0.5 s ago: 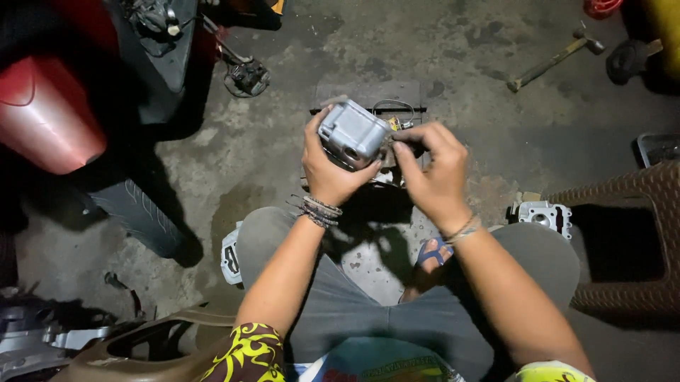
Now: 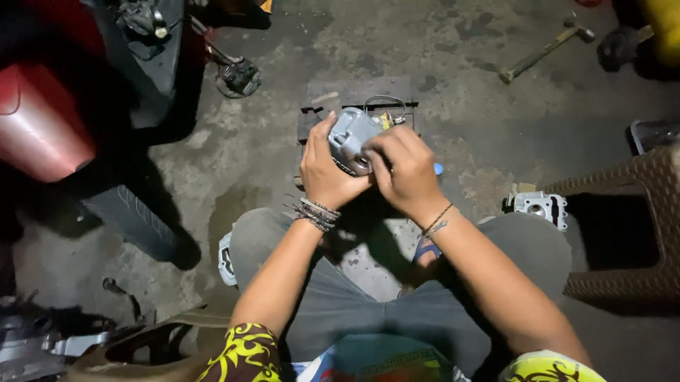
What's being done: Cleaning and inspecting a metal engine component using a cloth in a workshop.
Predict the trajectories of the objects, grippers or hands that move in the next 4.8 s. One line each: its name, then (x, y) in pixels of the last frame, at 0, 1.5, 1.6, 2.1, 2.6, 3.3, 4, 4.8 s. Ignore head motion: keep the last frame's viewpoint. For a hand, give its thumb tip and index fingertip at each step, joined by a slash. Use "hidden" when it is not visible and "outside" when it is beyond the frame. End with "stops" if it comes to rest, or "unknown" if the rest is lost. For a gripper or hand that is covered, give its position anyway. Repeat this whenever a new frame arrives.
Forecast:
silver metal engine cover: (354, 139) (374, 154) (372, 154) (376, 166) (368, 165) (368, 167) (374, 162) (388, 157)
small dark scouring pad: (367, 157) (392, 140) (386, 150) (379, 140) (371, 154) (370, 152) (378, 136) (406, 111)
left hand: (375, 163)/(337, 117) (390, 187)/(363, 129) (388, 186)/(356, 124) (387, 189)/(357, 111) (369, 164)/(349, 103) (372, 165)/(349, 106) (390, 175)/(359, 105) (394, 190)/(356, 108)
right hand: (368, 148)/(366, 145) (388, 140)/(388, 138) (389, 139)/(386, 137) (380, 137)/(379, 131) (371, 153)/(372, 146) (375, 157)/(364, 148) (382, 148)/(377, 131) (415, 114)/(415, 99)

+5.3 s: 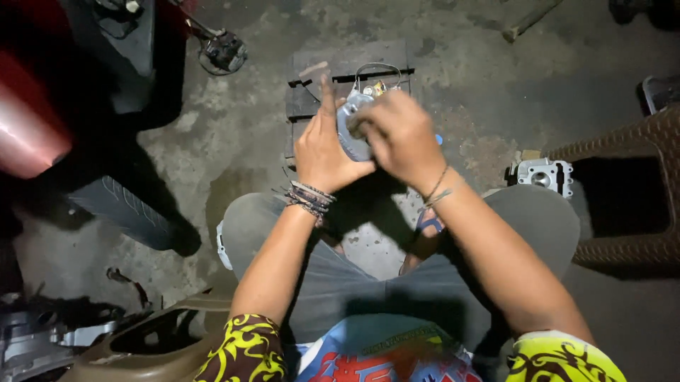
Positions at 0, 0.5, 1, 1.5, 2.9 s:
silver metal engine cover: (354, 129) (278, 83) (271, 94) (287, 106) (300, 99)
small dark scouring pad: (359, 123) (435, 74) (386, 97) hidden hidden
dirty white cloth: (354, 102) (354, 102) (360, 128) (352, 125) (392, 61)
left hand: (378, 157)/(322, 81) (303, 97)/(203, 79) (246, 94)/(257, 89) (266, 83)/(245, 98) (280, 97)/(282, 86)
right hand: (365, 124)/(357, 120) (434, 77)/(433, 66) (398, 151)/(398, 148) (367, 99)/(366, 100) (421, 32)/(418, 8)

